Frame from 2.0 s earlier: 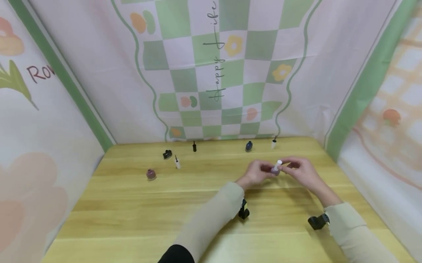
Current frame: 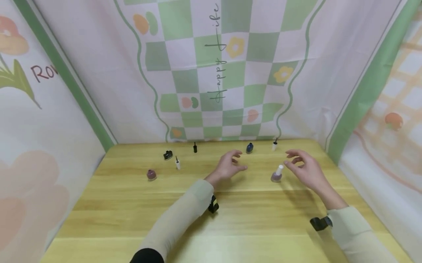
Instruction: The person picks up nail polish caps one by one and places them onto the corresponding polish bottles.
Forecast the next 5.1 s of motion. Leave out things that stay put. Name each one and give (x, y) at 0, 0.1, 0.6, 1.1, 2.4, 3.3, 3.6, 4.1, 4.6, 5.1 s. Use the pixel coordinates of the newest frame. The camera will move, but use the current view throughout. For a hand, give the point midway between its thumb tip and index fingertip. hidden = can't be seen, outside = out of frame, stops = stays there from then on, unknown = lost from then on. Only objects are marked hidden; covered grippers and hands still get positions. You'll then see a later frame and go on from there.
white brush cap with dark blue brush: (275, 145) (275, 145) (275, 145) (275, 145) (275, 146) (274, 145) (274, 145) (275, 146) (279, 149) (284, 148)
left hand: (253, 160) (254, 158) (257, 153) (256, 152) (256, 148) (258, 147) (259, 147) (260, 149) (257, 150) (253, 150)
right hand: (294, 156) (295, 156) (293, 152) (288, 149) (283, 145) (282, 144) (282, 144) (282, 145) (286, 148) (293, 148)

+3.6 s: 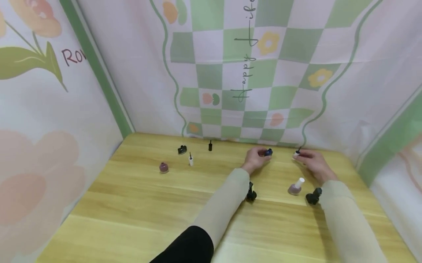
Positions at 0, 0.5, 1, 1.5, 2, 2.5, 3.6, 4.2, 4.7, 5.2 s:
dark blue nail polish bottle: (268, 153) (269, 154) (266, 154) (261, 154) (255, 153) (250, 153) (236, 161) (232, 165) stops
white brush cap with dark blue brush: (296, 154) (297, 155) (301, 159) (308, 159) (307, 156) (303, 153) (266, 157) (257, 160) (254, 164) (253, 167)
left hand: (278, 154) (279, 156) (276, 157) (272, 157) (266, 156) (261, 156) (248, 164) (242, 169) stops
right hand: (304, 153) (304, 154) (309, 159) (317, 160) (314, 159) (309, 155) (273, 160) (267, 163) (266, 167) (265, 169)

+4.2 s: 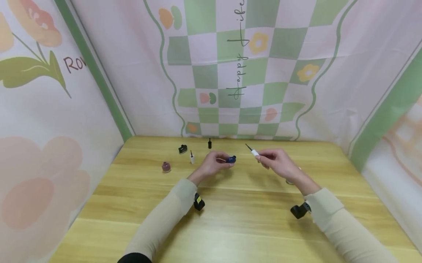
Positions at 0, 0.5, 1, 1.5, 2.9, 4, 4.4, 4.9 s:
white brush cap with dark blue brush: (255, 153) (252, 157) (251, 160) (251, 162) (250, 163) stops
right hand: (265, 156) (264, 159) (263, 162) (263, 163) (261, 164) (259, 163) stops

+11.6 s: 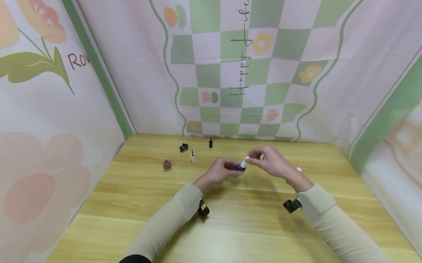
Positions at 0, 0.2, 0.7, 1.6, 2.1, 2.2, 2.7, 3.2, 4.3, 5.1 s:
dark blue nail polish bottle: (241, 168) (241, 168) (242, 168) (245, 160) (248, 152) (247, 151) (248, 147) (250, 148) stops
white brush cap with dark blue brush: (245, 162) (244, 162) (244, 160) (248, 152) (250, 144) stops
left hand: (251, 170) (251, 170) (252, 170) (256, 162) (258, 154) (258, 152) (258, 148) (260, 150) (258, 152) (248, 163)
right hand: (255, 160) (254, 159) (252, 159) (256, 151) (258, 143) (258, 142) (259, 139) (261, 140) stops

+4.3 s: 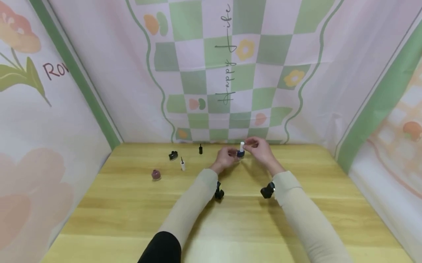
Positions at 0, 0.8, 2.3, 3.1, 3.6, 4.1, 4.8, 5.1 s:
plum nail polish bottle: (156, 175) (156, 175) (156, 175) (156, 175) (155, 173) (156, 173) (159, 173) (163, 171)
left hand: (248, 155) (238, 167) (170, 174) (164, 171) (165, 174) (168, 174) (170, 174) (174, 173)
right hand: (253, 143) (252, 143) (209, 160) (195, 163) (191, 163) (191, 163) (190, 164) (193, 166)

